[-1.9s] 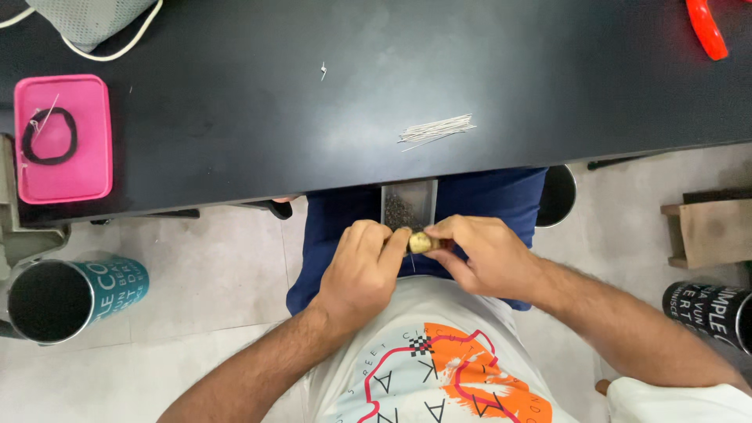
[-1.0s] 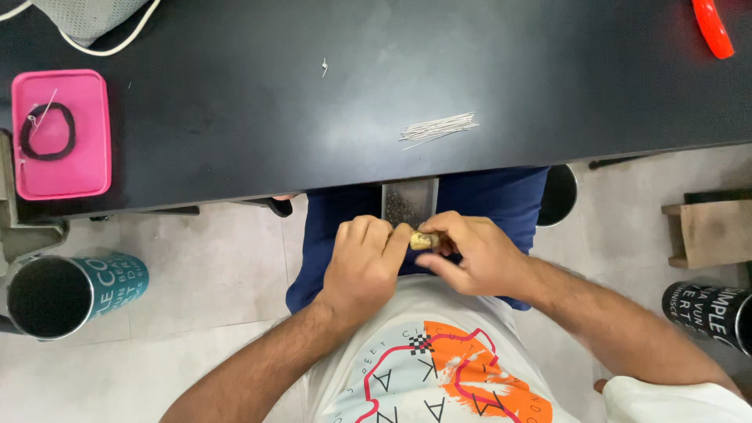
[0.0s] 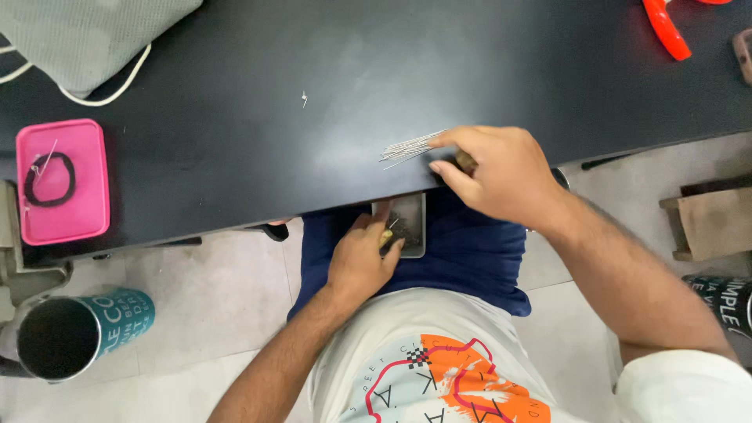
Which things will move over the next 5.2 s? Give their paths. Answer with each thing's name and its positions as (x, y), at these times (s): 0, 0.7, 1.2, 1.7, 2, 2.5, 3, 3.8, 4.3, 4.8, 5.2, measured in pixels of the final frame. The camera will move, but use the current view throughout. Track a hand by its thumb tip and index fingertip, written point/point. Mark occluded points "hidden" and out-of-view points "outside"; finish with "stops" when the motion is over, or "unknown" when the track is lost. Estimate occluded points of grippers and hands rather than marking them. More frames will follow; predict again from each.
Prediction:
tape-wrapped coiling tool with metal pin: (385, 236) (373, 282) (379, 294) (374, 272) (376, 273) (395, 281) (389, 265) (392, 261) (391, 259) (391, 268) (390, 247)
tape-wrapped winding handle: (465, 161) (474, 217) (455, 234) (437, 251) (428, 259) (430, 278) (415, 261) (416, 257) (416, 255) (427, 246) (482, 193)
thin metal wire: hidden (416, 233) (413, 283) (401, 253) (402, 259) (408, 252) (403, 286) (404, 271) (406, 264) (408, 257) hidden
left hand: (399, 243)/(388, 205) (381, 285)/(388, 257) (394, 311)/(403, 286) (390, 279)/(388, 257) (394, 275)/(392, 258) (406, 289)/(402, 268) (384, 258)/(401, 243) (389, 259)/(399, 246) (388, 256)/(398, 246) (401, 265)/(392, 229) (397, 241)/(397, 224)
right hand: (439, 164)/(433, 145) (434, 218)/(427, 219) (422, 270)/(421, 276) (431, 265)/(435, 251) (430, 273)/(438, 243) (427, 240)/(450, 296) (422, 270)/(424, 253) (410, 289)/(410, 238) (409, 285)/(411, 242) (421, 249)/(425, 240) (473, 204)/(450, 189)

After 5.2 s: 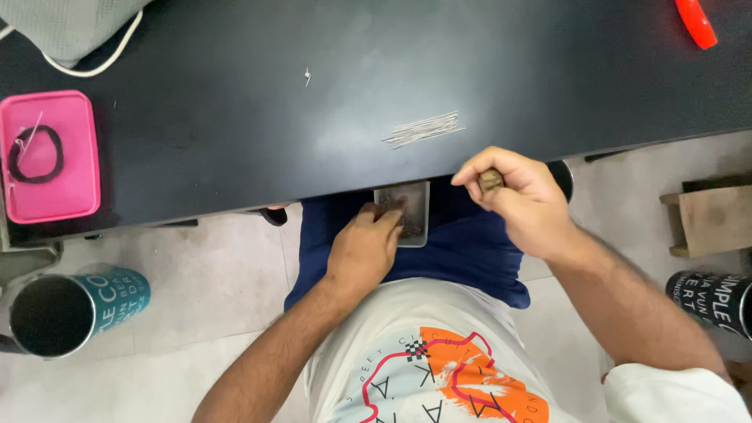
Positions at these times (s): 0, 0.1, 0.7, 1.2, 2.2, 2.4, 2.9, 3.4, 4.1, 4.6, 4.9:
tape-wrapped coiling tool with metal pin: (392, 234) (391, 228) (380, 252) (379, 288) (375, 264) (385, 268) (391, 269) (397, 260) (394, 254) (396, 252) (389, 258)
tape-wrapped winding handle: (490, 181) (476, 145) (478, 130) (463, 169) (431, 250) (422, 267) (433, 263) (424, 260) (419, 251) (421, 249) (422, 258)
thin metal wire: hidden hidden hidden (416, 268) (406, 245) (412, 252) (407, 246) (402, 244) hidden hidden hidden
left hand: (399, 228)/(399, 210) (405, 234)/(394, 193) (381, 251)/(383, 223) (389, 305)/(402, 273) (397, 268)/(395, 249) (403, 273)/(406, 254) (401, 278)/(406, 265) (399, 262)/(411, 251) (389, 249)/(400, 239) (391, 245)/(402, 237) (392, 253)/(414, 237)
right hand: (480, 192)/(457, 175) (455, 148)/(444, 126) (453, 126)/(445, 124) (441, 252)/(427, 261) (432, 263)/(439, 239) (434, 273)/(428, 278) (425, 224)/(447, 284) (425, 233)/(451, 272) (411, 273)/(414, 240) (414, 262)/(420, 240) (416, 235)/(427, 267)

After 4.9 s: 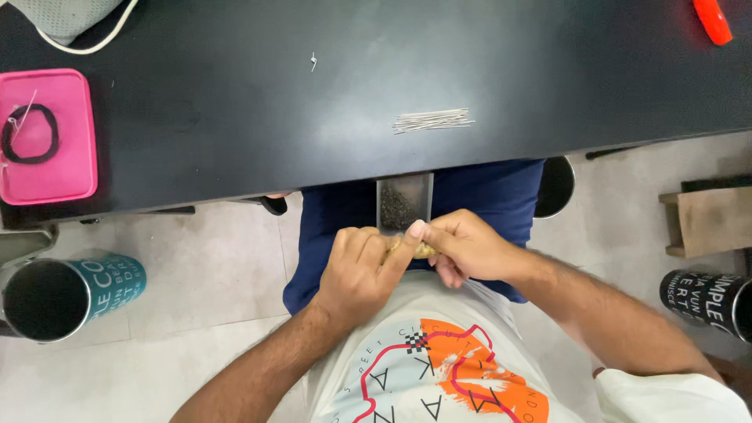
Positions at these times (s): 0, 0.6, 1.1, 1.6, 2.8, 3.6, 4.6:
tape-wrapped coiling tool with metal pin: (394, 248) (388, 247) (384, 246) (382, 276) (382, 254) (398, 259) (401, 246)
tape-wrapped winding handle: (425, 249) (485, 193) (471, 119) hidden (440, 242) (435, 257) (428, 246)
thin metal wire: hidden hidden hidden (422, 260) (412, 241) (411, 235) hidden
left hand: (397, 243)/(420, 227) (401, 221)/(406, 203) (407, 247)/(403, 224) (393, 290)/(406, 260) (401, 261)/(400, 239) (402, 266)/(411, 257) (397, 242)/(414, 239)
right hand: (420, 226)/(430, 259) (476, 210)/(457, 191) (451, 116)/(447, 116) (440, 236)/(435, 245) (439, 260)/(446, 236) (429, 218)/(453, 280) (430, 224)/(442, 250)

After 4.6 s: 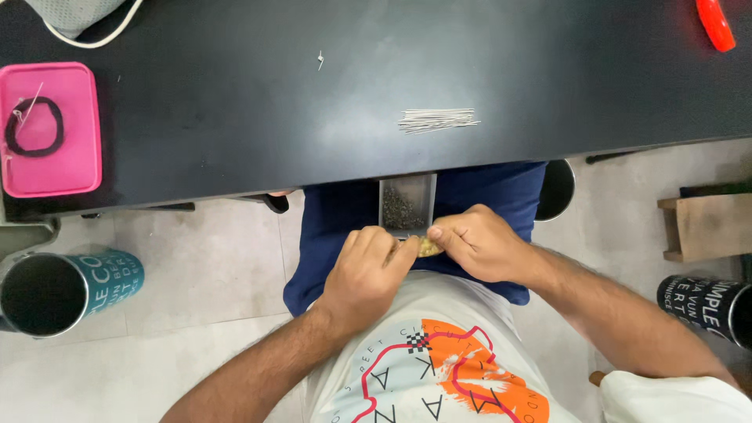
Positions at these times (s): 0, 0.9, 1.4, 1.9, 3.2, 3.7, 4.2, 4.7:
tape-wrapped coiling tool with metal pin: (403, 247) (393, 248) (389, 245) (385, 242) (381, 271) (381, 252) (396, 265) (407, 270)
tape-wrapped winding handle: (429, 247) (426, 248) (493, 195) (471, 122) (470, 237) (449, 248) (430, 270) (430, 273)
left hand: (400, 243)/(416, 240) (395, 236)/(424, 224) (407, 224)/(409, 211) (402, 238)/(399, 217) (398, 292)/(406, 262) (400, 258)/(399, 239) (414, 276)/(415, 253) (404, 258)/(413, 257)
right hand: (432, 225)/(443, 251) (423, 225)/(431, 263) (495, 206)/(471, 181) (456, 118)/(452, 117) (437, 252)/(427, 223) (448, 264)/(462, 245) (442, 277)/(435, 279) (430, 244)/(441, 269)

